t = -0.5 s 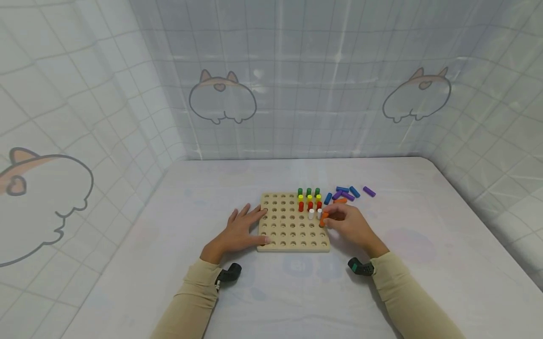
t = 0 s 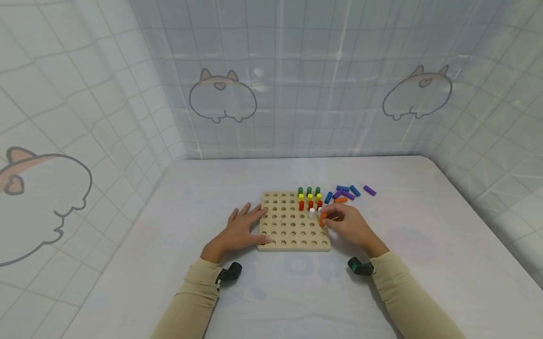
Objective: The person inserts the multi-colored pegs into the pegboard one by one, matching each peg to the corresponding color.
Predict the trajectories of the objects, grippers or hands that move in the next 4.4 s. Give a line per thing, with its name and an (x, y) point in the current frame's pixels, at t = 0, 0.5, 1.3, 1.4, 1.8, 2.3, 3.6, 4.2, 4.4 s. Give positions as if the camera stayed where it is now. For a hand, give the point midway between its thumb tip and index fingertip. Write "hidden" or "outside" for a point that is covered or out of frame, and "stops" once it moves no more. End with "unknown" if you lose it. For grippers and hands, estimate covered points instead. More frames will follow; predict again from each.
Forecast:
right hand: (316, 219) (317, 218) (341, 195) (342, 194) (339, 195) (333, 201) (332, 199) (330, 196) (328, 196)

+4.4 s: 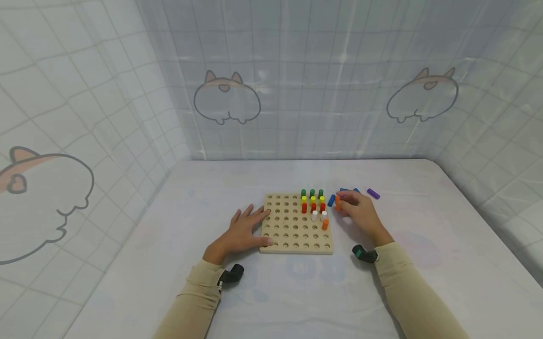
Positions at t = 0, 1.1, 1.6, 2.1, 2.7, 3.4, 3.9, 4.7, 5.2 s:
orange peg: (338, 202) (332, 206) (328, 208) (322, 213) (318, 217) (316, 219) (314, 224) stops
right hand: (332, 199) (326, 203) (324, 205) (315, 210) (311, 216) (310, 219) (306, 223) (311, 217) (337, 197)

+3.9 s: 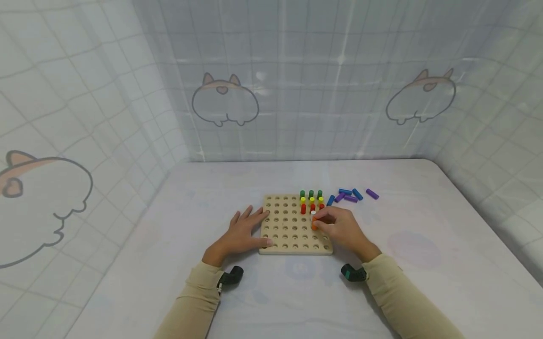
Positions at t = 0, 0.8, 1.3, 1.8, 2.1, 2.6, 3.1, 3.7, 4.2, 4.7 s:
purple peg: (372, 194) (372, 194) (372, 194) (372, 194) (372, 194) (372, 193) (371, 192) (368, 192) (362, 197) (355, 200)
right hand: (307, 224) (312, 217) (337, 197) (367, 184) (377, 184) (370, 188) (368, 192) (364, 189) (357, 192) (349, 196)

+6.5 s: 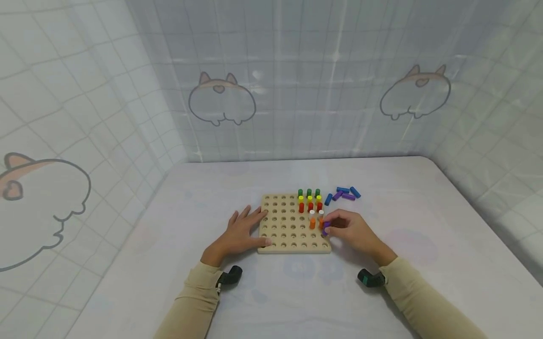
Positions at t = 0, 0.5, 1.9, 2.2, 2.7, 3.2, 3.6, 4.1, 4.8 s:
right hand: (318, 228) (316, 229) (346, 196) (349, 191) (348, 192) (344, 198) (343, 200) (345, 199) (335, 204)

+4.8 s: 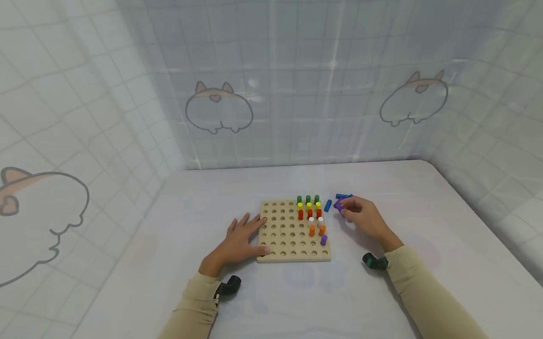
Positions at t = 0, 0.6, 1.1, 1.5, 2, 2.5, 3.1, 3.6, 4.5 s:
purple peg: (340, 207) (338, 210) (333, 212) (327, 215) (323, 220) (316, 229) (313, 235) stops
right hand: (334, 209) (331, 207) (325, 210) (320, 211) (315, 218) (307, 232) (303, 240) (304, 238) (336, 198)

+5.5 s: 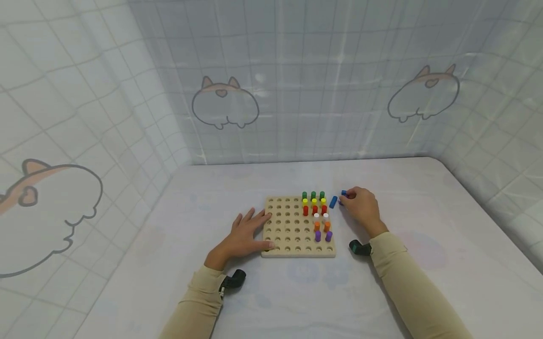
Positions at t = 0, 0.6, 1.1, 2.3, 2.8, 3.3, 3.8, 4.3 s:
purple peg: (344, 199) (345, 199) (343, 200) (325, 216) (316, 226) (310, 234) stops
right hand: (338, 198) (338, 200) (335, 200) (316, 214) (307, 226) (301, 235) stops

